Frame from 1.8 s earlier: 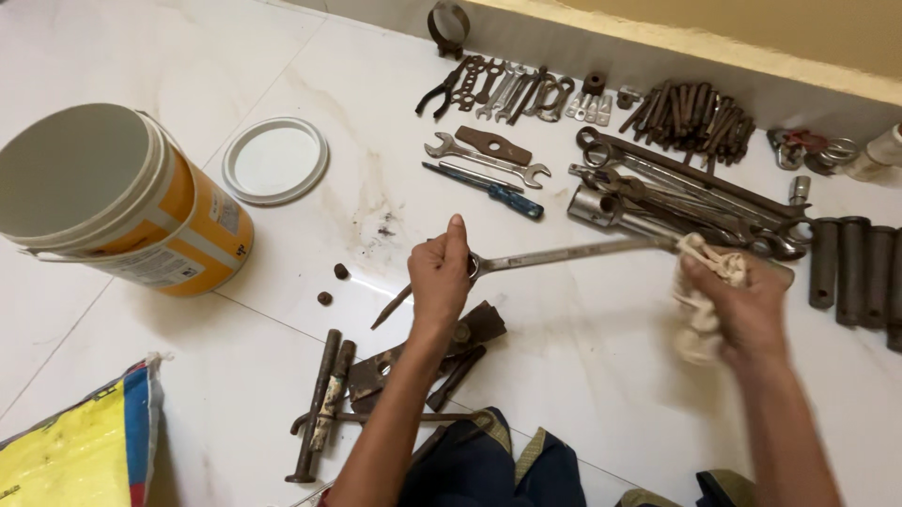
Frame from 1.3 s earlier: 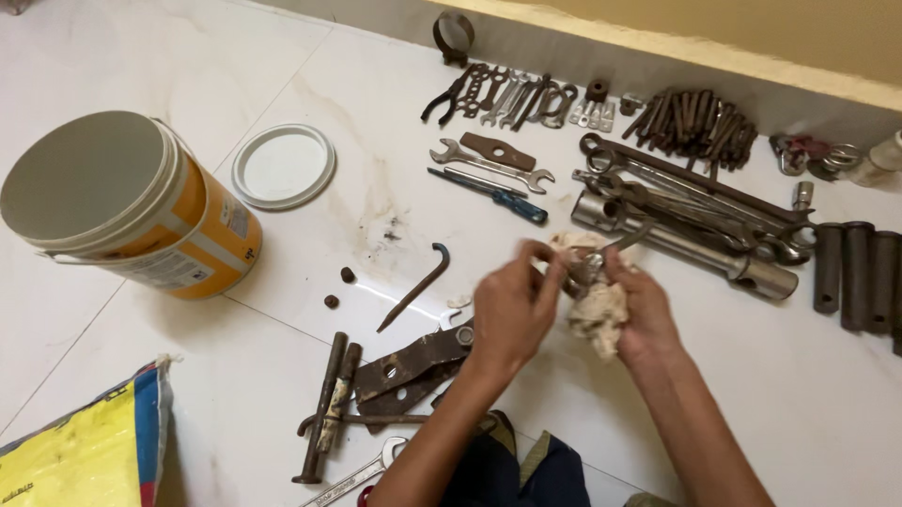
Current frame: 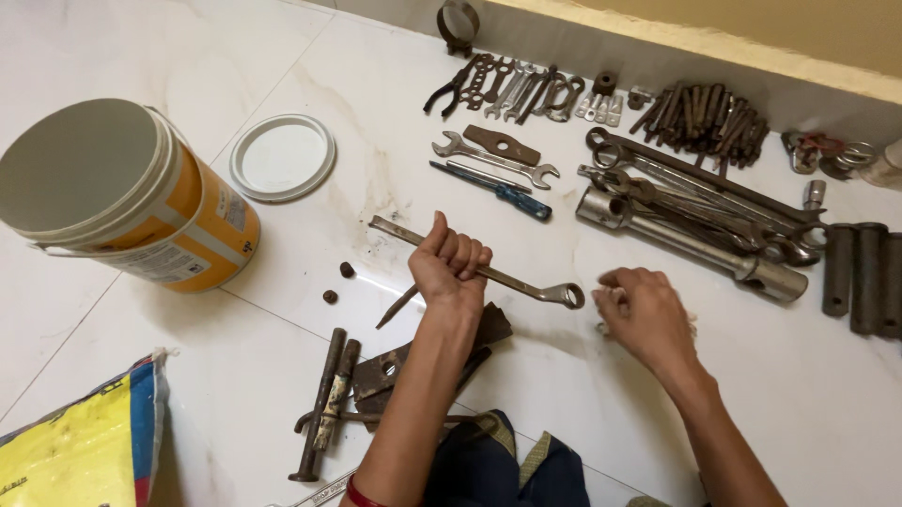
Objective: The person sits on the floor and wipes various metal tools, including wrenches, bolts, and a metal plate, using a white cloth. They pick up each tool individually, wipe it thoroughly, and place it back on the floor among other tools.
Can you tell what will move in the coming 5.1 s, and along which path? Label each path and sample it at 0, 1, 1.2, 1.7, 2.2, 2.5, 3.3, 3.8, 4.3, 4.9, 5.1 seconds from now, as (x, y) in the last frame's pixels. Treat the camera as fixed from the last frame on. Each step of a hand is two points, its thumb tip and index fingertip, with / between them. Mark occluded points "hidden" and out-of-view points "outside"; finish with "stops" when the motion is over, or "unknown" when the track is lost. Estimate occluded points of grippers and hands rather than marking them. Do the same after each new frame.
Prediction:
long steel ring spanner: (476, 266) (489, 199) (486, 199) (482, 198) (489, 187) (485, 186) (518, 230) (535, 241) (657, 177) (656, 189) (653, 186)
white cloth rag: (620, 318) (640, 295) stops
left hand: (431, 211)/(435, 263) (467, 223)/(483, 233) (468, 225)/(488, 233) (471, 227)/(493, 234) (470, 229)/(493, 236) (472, 229)/(494, 236) (476, 228)/(500, 235) (518, 229)/(541, 235) (560, 236)/(574, 241) (552, 242)/(568, 247) (548, 240)/(563, 247)
right hand: (593, 299)/(598, 283) (524, 231)/(544, 211) (522, 229)/(542, 199) (536, 239)/(535, 227) (550, 220)/(541, 212) (552, 219)/(540, 208) (589, 265)/(584, 256) (582, 262)/(572, 253) (714, 196)/(710, 192) (711, 213)/(711, 202) (692, 209)/(691, 196)

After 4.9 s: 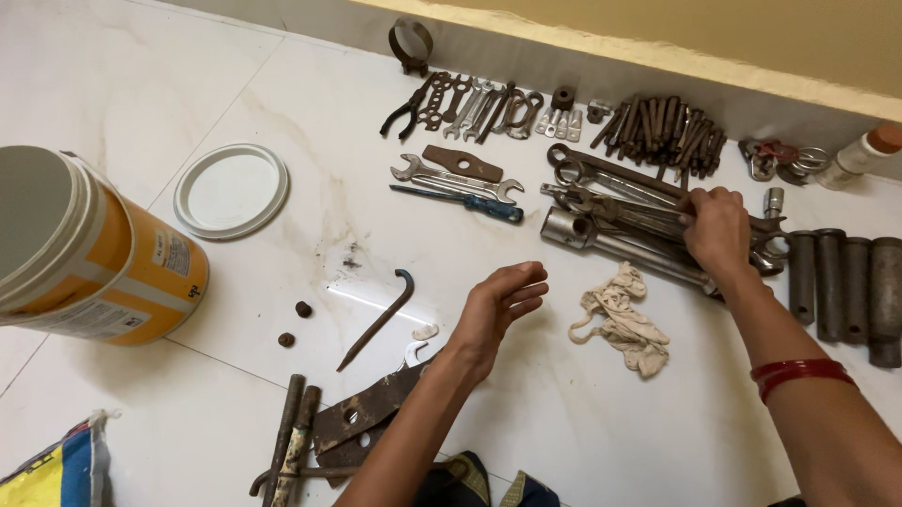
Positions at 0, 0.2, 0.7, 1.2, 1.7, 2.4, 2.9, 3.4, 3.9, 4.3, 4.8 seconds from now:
white cloth rag: (623, 320) (623, 320) (623, 320) (623, 296) (576, 329) (568, 312) (565, 307) (518, 292) (492, 303) (555, 368) (546, 377)
rusty hooked rod with blue tip: (381, 321) (381, 321) (381, 321) (383, 298) (436, 279) (547, 325) (536, 289) (505, 295) (499, 305) (499, 310) (484, 312)
left hand: (522, 268)/(541, 268) (518, 265)/(535, 268) (440, 261)/(493, 269) (379, 308)/(378, 294) (433, 311)/(433, 292) (528, 354)/(530, 336) (523, 324)/(524, 297) (527, 264)/(514, 274) (499, 260)/(497, 264) (502, 265)/(505, 270) (476, 254)/(485, 260)
right hand: (686, 217)/(686, 206) (667, 216)/(665, 203) (520, 318)/(485, 274) (597, 313)/(604, 279) (575, 308)/(581, 291) (596, 248)/(576, 284) (595, 256)/(564, 265) (514, 294)/(534, 291) (504, 310)/(518, 296) (510, 307)/(505, 325) (508, 312)/(509, 340)

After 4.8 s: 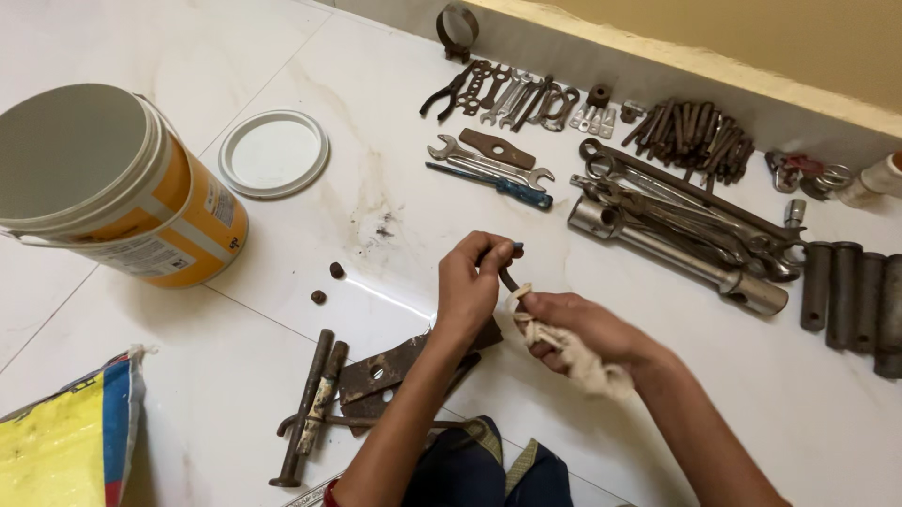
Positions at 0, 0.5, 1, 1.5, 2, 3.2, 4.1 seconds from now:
white cloth rag: (571, 352) (572, 369) (564, 369) (579, 308) (592, 324) (618, 311) (590, 285)
rusty hooked rod with blue tip: (516, 289) (520, 285) (521, 285) (527, 272) (514, 257) (592, 311) (569, 298)
left hand: (507, 240)/(514, 248) (504, 227)/(510, 233) (504, 228)/(510, 230) (533, 243)/(530, 242) (504, 224)/(506, 224) (589, 322)/(585, 329) (564, 308)/(565, 313)
right hand: (529, 300)/(525, 328) (547, 306)/(534, 336) (552, 305)/(540, 333) (570, 288)/(571, 277) (583, 317)/(582, 303) (606, 272)/(601, 280) (581, 251)/(577, 287)

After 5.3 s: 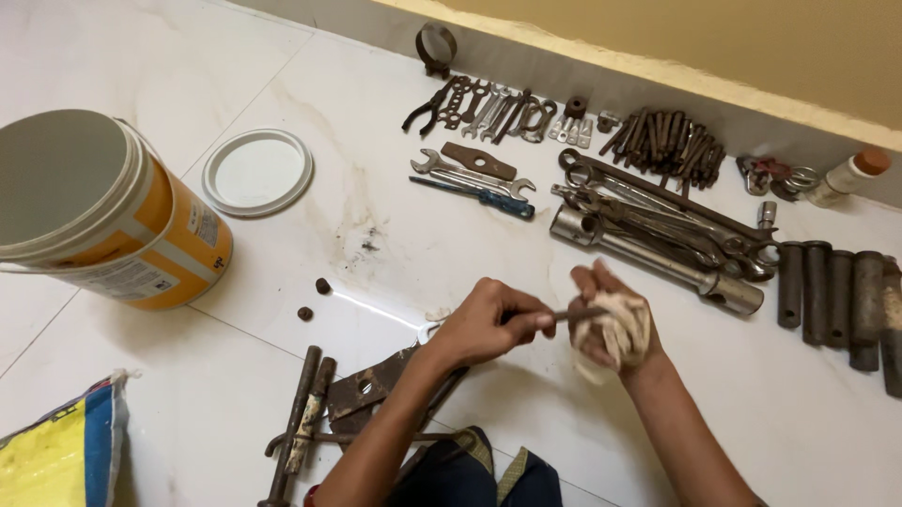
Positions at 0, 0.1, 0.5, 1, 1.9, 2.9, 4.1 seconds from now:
white cloth rag: (617, 331) (607, 298) (572, 286) (625, 267) (555, 297) (602, 323) (610, 316)
rusty hooked rod with blue tip: (561, 315) (559, 288) (555, 259) (552, 276) (561, 265) (510, 257) (669, 190)
left hand: (546, 319)/(548, 330) (544, 296)/(549, 309) (545, 269)/(555, 295) (534, 284)/(535, 304) (559, 249)/(529, 247) (468, 220)/(468, 215) (593, 250)/(573, 225)
right hand: (604, 257)/(593, 292) (607, 245)/(587, 260) (616, 247)/(564, 248) (645, 231)/(618, 244) (560, 282)/(555, 266) (590, 333)/(602, 301) (687, 215)/(681, 201)

